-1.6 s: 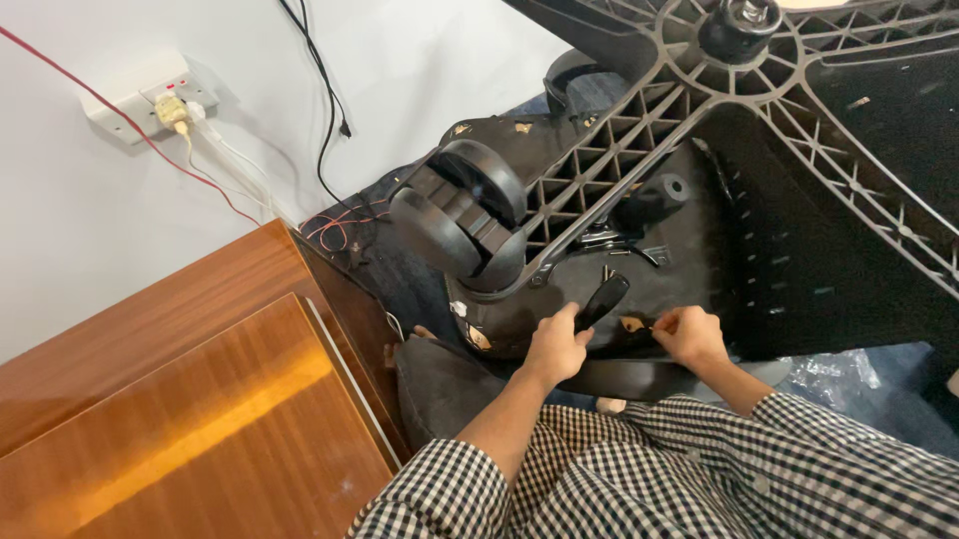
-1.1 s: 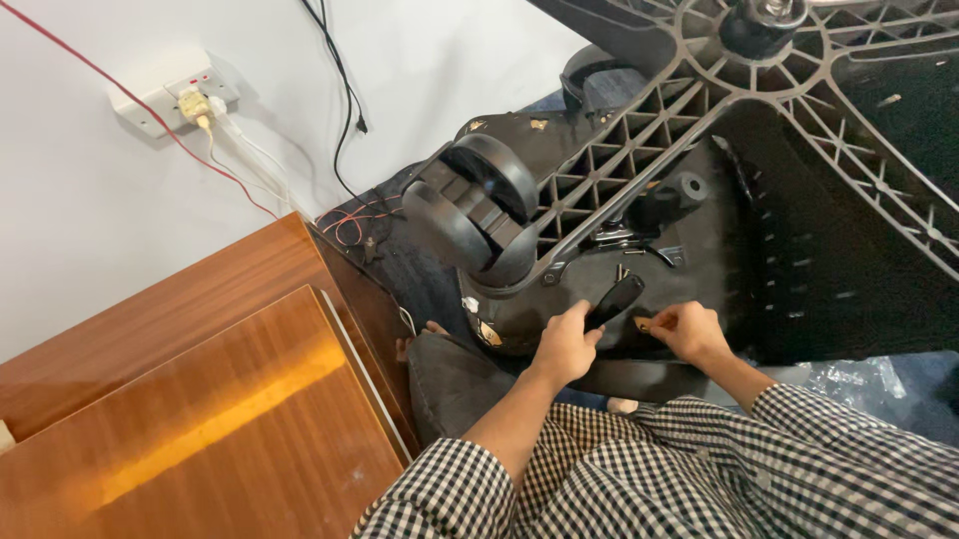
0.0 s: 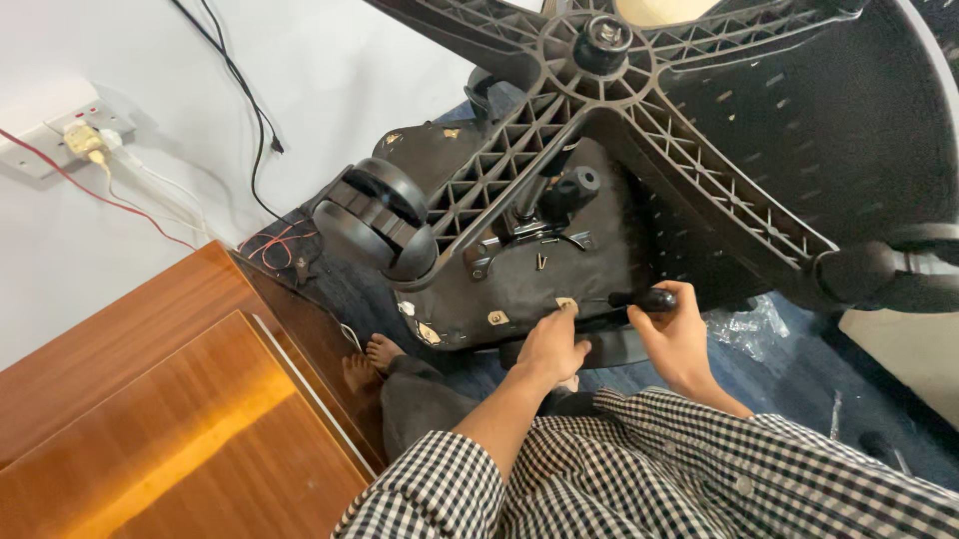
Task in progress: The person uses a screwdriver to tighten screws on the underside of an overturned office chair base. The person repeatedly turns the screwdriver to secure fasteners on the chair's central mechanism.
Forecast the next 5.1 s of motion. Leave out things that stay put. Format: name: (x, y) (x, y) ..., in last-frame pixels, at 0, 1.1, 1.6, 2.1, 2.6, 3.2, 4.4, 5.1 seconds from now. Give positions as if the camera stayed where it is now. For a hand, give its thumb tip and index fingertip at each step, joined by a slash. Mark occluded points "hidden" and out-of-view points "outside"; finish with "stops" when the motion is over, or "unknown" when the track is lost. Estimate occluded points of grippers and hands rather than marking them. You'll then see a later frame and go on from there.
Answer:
black-handled screwdriver: (641, 301) (629, 293) (630, 293) (627, 299) (630, 296) (615, 304) (601, 303) (599, 308)
left hand: (586, 346)/(571, 308) (565, 376)/(577, 344) (568, 372)/(579, 336) (575, 379)/(577, 335) (570, 383)/(577, 336) (579, 348)/(586, 317) (591, 319)/(596, 283) (608, 326)/(607, 297)
right hand: (633, 310)/(657, 296) (631, 299)/(652, 275) (632, 300)/(652, 275) (629, 306)/(649, 278) (631, 301)/(652, 276) (605, 305)/(640, 294) (603, 322)/(600, 293) (676, 247)/(680, 240)

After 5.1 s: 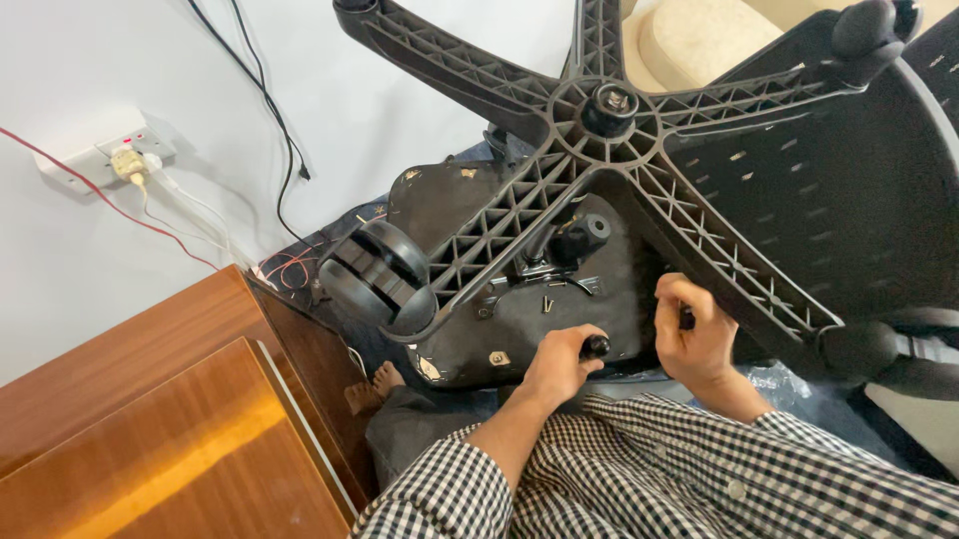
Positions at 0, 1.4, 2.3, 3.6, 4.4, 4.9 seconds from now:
black-handled screwdriver: (593, 346) (594, 309) (593, 313) (600, 323) (610, 327) (601, 323)
left hand: (602, 365)/(602, 336) (588, 330)/(588, 304) (599, 335)/(586, 301) (606, 345)/(602, 308) (597, 341)/(609, 304) (603, 346)/(595, 315)
right hand: (667, 293)/(669, 287) (598, 320)/(599, 291) (597, 331)/(595, 300) (599, 339)/(607, 310) (597, 342)/(602, 309) (605, 340)/(599, 312)

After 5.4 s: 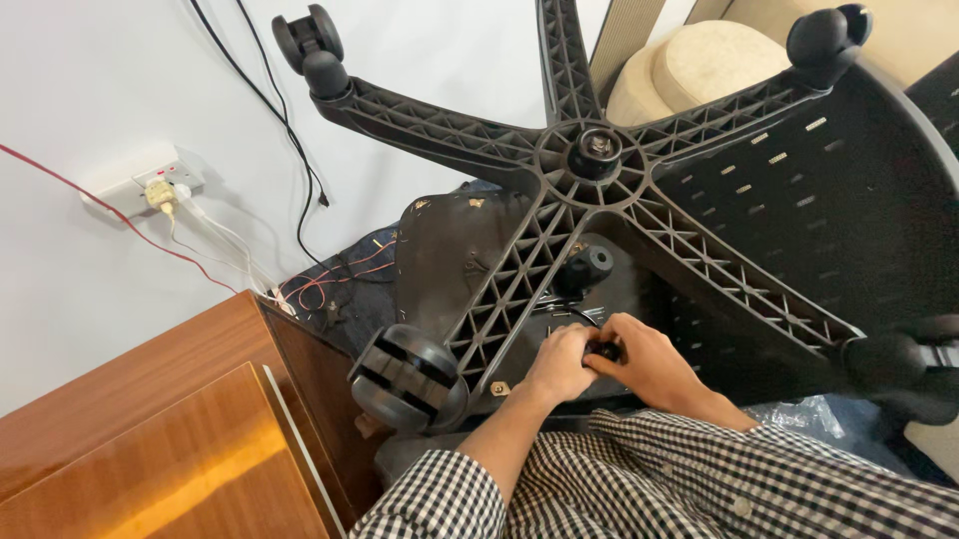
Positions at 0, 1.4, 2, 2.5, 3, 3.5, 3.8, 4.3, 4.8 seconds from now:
left hand: (602, 367)/(600, 334) (599, 353)/(595, 315) (605, 368)/(596, 334) (597, 359)/(600, 324) (598, 363)/(603, 333) (592, 366)/(603, 336) (599, 378)/(596, 336) (594, 361)/(592, 330) (579, 365)/(585, 328)
right hand: (592, 362)/(608, 341) (595, 349)/(586, 326) (590, 356)/(613, 334) (590, 344)/(606, 324) (596, 357)/(615, 337) (587, 363)/(607, 340) (592, 370)/(602, 341) (581, 360)/(597, 336) (580, 363)/(586, 330)

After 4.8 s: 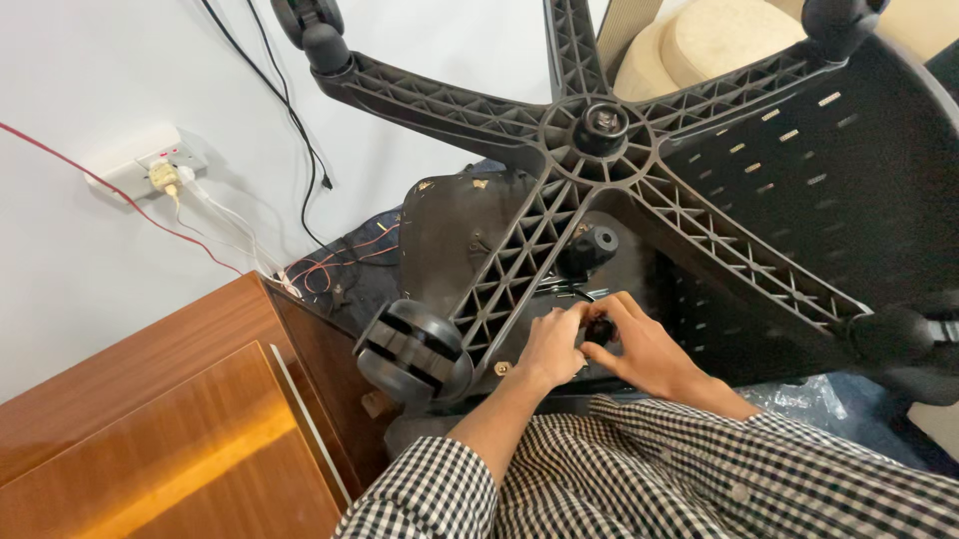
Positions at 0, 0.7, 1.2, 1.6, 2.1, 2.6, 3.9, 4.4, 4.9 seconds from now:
left hand: (584, 349)/(591, 312) (589, 347)/(594, 313) (584, 345)/(583, 301) (583, 351)/(589, 320) (588, 354)/(594, 312) (595, 358)/(594, 307) (596, 365)/(599, 330) (598, 363)/(597, 325) (590, 359)/(588, 320)
right hand: (586, 347)/(592, 315) (585, 347)/(600, 322) (584, 343)/(594, 309) (582, 350)/(594, 317) (591, 352)/(588, 322) (598, 348)/(597, 318) (595, 351)/(618, 330) (592, 353)/(603, 326) (589, 354)/(593, 320)

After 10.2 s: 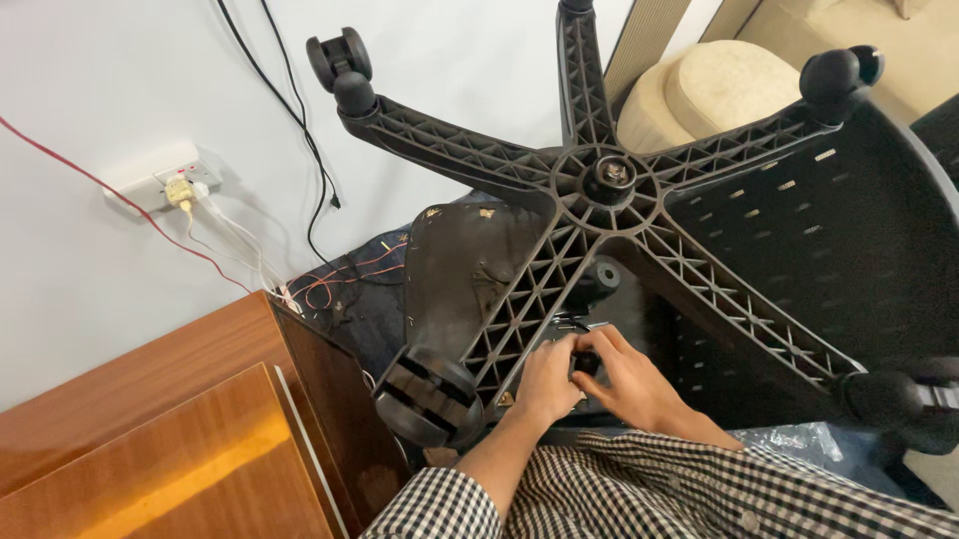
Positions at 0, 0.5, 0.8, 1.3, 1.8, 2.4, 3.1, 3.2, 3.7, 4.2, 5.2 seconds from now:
right hand: (579, 379)/(578, 345) (594, 368)/(584, 341) (588, 379)/(586, 340) (594, 379)/(586, 349) (592, 379)/(598, 352) (586, 386)/(586, 353) (583, 377)/(590, 349) (585, 385)/(582, 352) (592, 376)/(593, 349) (587, 376)/(597, 351) (598, 388)/(588, 353)

